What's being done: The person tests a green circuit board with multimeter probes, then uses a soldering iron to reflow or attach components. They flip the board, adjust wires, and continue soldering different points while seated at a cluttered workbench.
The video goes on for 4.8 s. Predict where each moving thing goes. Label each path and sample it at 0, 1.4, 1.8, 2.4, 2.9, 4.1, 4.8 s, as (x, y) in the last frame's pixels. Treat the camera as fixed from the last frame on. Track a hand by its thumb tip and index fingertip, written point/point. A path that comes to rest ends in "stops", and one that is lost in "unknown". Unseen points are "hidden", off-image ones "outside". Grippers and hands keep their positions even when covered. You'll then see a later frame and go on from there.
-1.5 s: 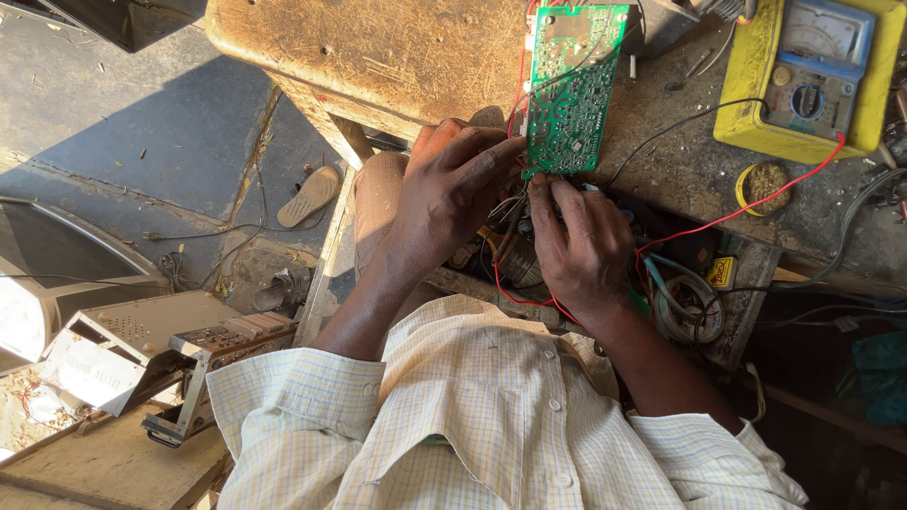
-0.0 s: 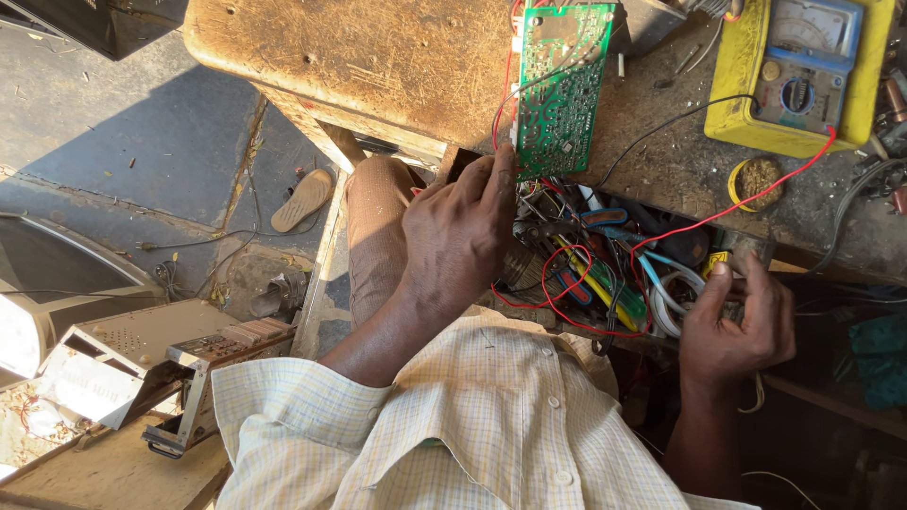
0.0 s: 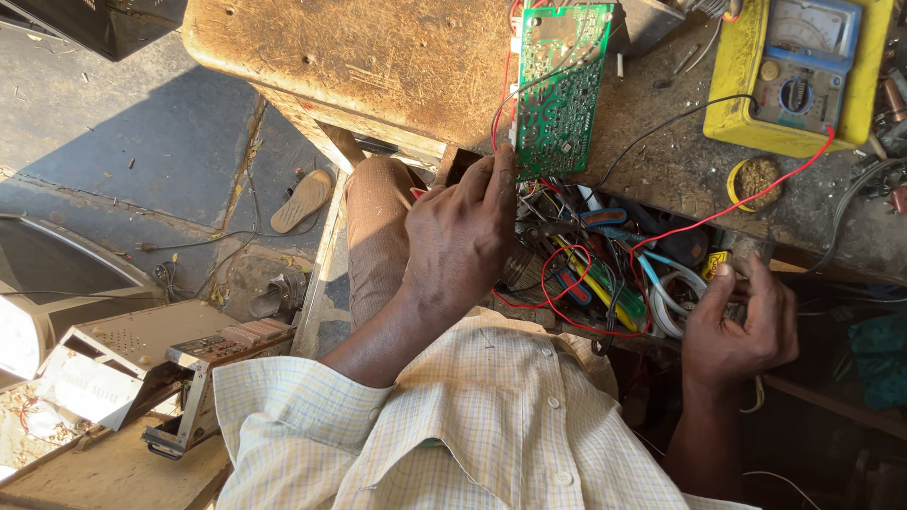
soldering iron: hidden hidden hidden (862, 286) (667, 255) (653, 241) (657, 235)
left hand: (503, 199)/(506, 142) (515, 174)/(515, 151) stops

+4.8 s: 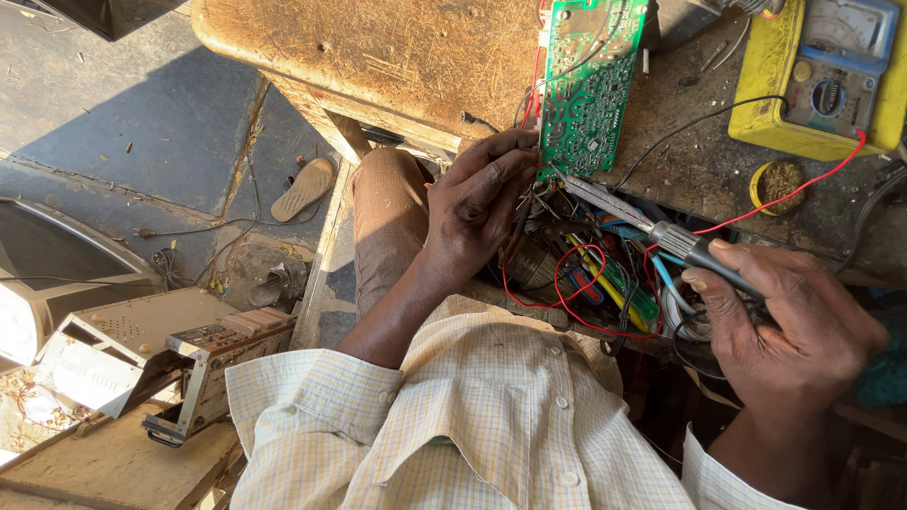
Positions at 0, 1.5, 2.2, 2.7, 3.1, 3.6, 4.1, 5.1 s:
green circuit board with wires: (590, 86) (590, 87) (588, 87) (596, 89) (571, 102) (579, 93) (578, 99) (599, 85)
soldering iron: (675, 239) (647, 256) (650, 252) (719, 257) outside (866, 307) outside outside
left hand: (530, 177)/(534, 154) (517, 164)/(520, 155) (514, 165)/(516, 157) (503, 166)/(508, 155) (494, 183)/(491, 166) (500, 167)/(490, 165) (526, 208)/(506, 151) (586, 190)/(559, 144)
right hand: (692, 267)/(728, 248) (652, 287)/(677, 273) (661, 276)/(684, 264) (743, 290)/(778, 282) outside (854, 344)/(889, 343) outside unknown

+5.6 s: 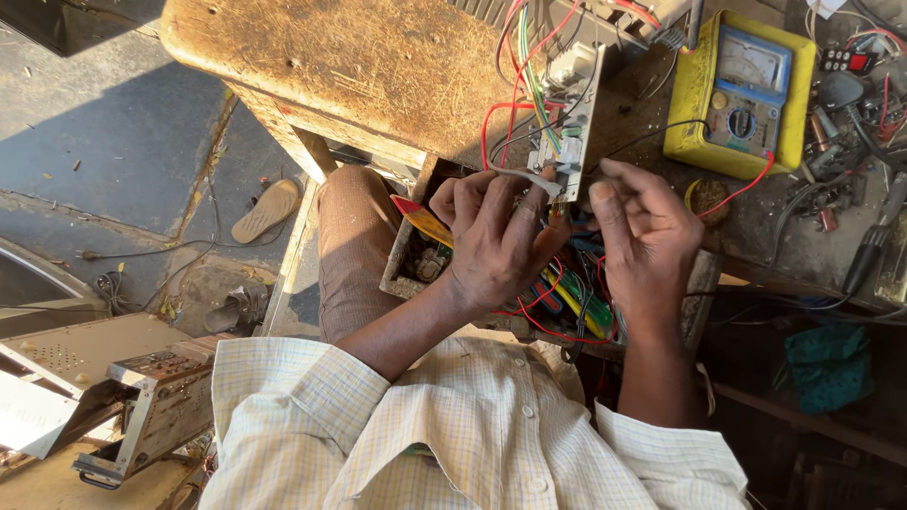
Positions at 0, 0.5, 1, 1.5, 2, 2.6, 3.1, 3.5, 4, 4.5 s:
green circuit board with wires: (570, 122) (582, 133) (580, 135) (584, 131) (584, 129) (587, 134) stops
left hand: (555, 215)/(545, 174) (551, 248)/(576, 207) (547, 249)/(563, 214) (556, 226)/(535, 182) (556, 226)/(521, 172) (547, 214)/(518, 170) (548, 213)/(526, 174) (533, 214)/(556, 184) (542, 222)/(566, 173) (529, 211)/(556, 170)
right hand: (602, 191)/(609, 169) (630, 205)/(620, 197) (635, 207)/(627, 199) (635, 204)/(635, 196) (634, 202)/(634, 197) (636, 206)/(634, 201) (633, 209)/(632, 204) (632, 209)/(631, 203) stops

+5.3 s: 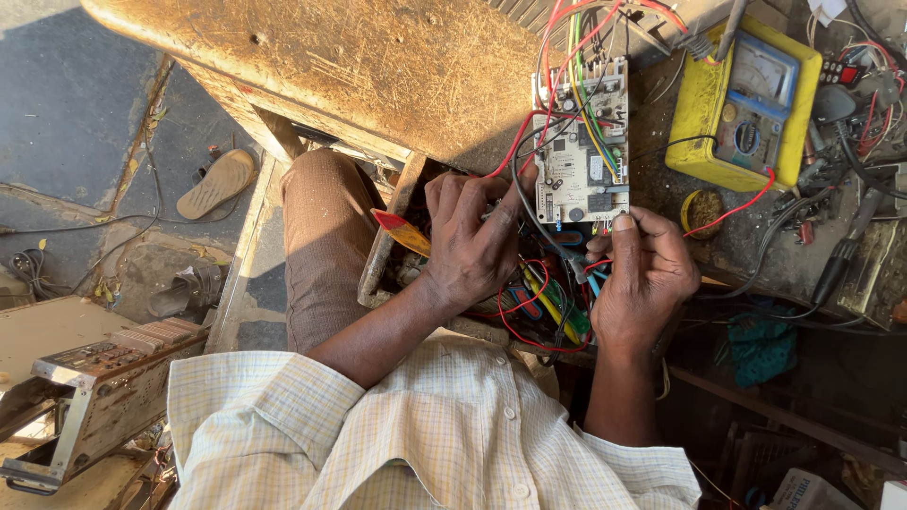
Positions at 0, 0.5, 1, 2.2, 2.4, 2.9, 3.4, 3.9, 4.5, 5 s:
green circuit board with wires: (581, 144) (583, 145) (584, 144) (578, 146) (577, 145) (577, 148) (577, 148) (584, 150) (538, 135) (528, 135)
left hand: (510, 219)/(533, 167) (512, 211)/(519, 166) (514, 215)/(520, 169) (528, 211)/(539, 157) (527, 210)/(538, 158) (520, 211)/(533, 160) (512, 214)/(528, 165) (497, 207)/(505, 173) (464, 209)/(428, 152) (483, 178)/(469, 116)
right hand: (622, 219)/(623, 209) (625, 218)/(626, 208) (629, 218)/(628, 208) (612, 223)/(619, 215) (608, 224)/(615, 215) (608, 225)/(615, 216) (602, 231)/(610, 219) (603, 232)/(617, 219) (502, 225)/(516, 211) (485, 221)/(490, 206)

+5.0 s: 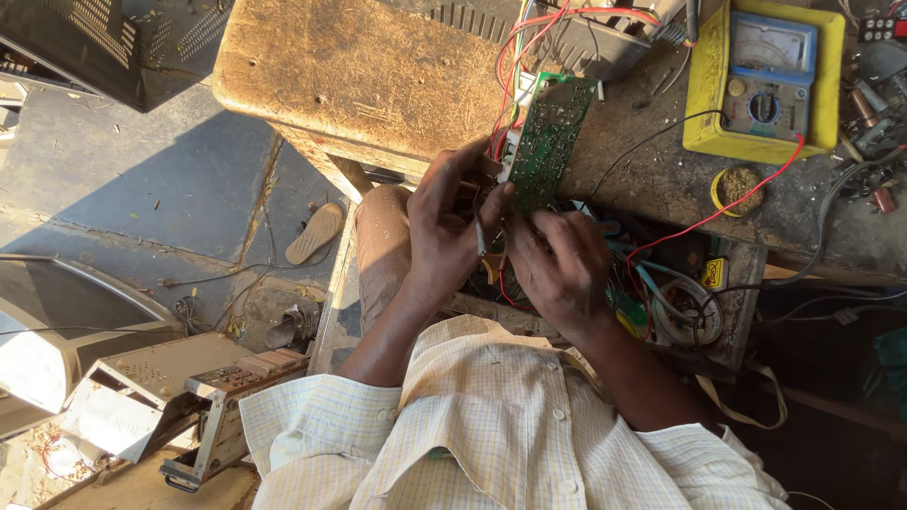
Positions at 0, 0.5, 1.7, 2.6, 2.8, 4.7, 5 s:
green circuit board with wires: (546, 144) (537, 141) (548, 107) (562, 94) (565, 100) hidden hidden
left hand: (511, 187)/(491, 136) (487, 181)/(468, 147) (398, 113)/(398, 58) (544, 33)/outside (597, 12)/outside unknown
right hand: (518, 227)/(519, 211) (559, 188)/(593, 129) (587, 170)/(600, 103) (604, 148)/(619, 94) (610, 154)/(626, 102) (738, 234)/(787, 207) (742, 342)/(804, 326)

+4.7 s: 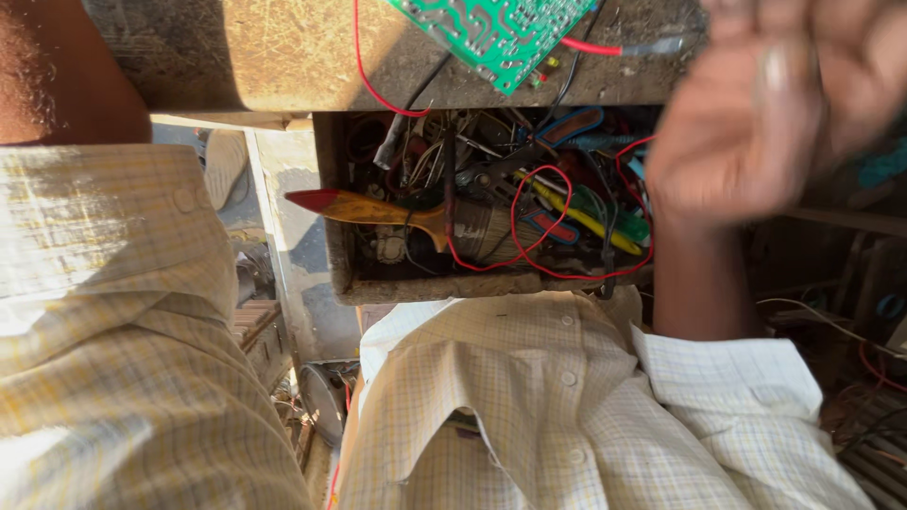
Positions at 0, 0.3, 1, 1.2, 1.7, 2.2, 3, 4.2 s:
red multimeter probe: (451, 177) (451, 177) (457, 183) (557, 233) (906, 121) (881, 87) outside (654, 56)
right hand: (777, 68)/(857, 3) (767, 217)/(852, 180) (484, 229)/(452, 201) (532, 246)/(560, 242) (844, 96)/(901, 86) (825, 79)/(890, 74) outside (624, 63)/(668, 31)

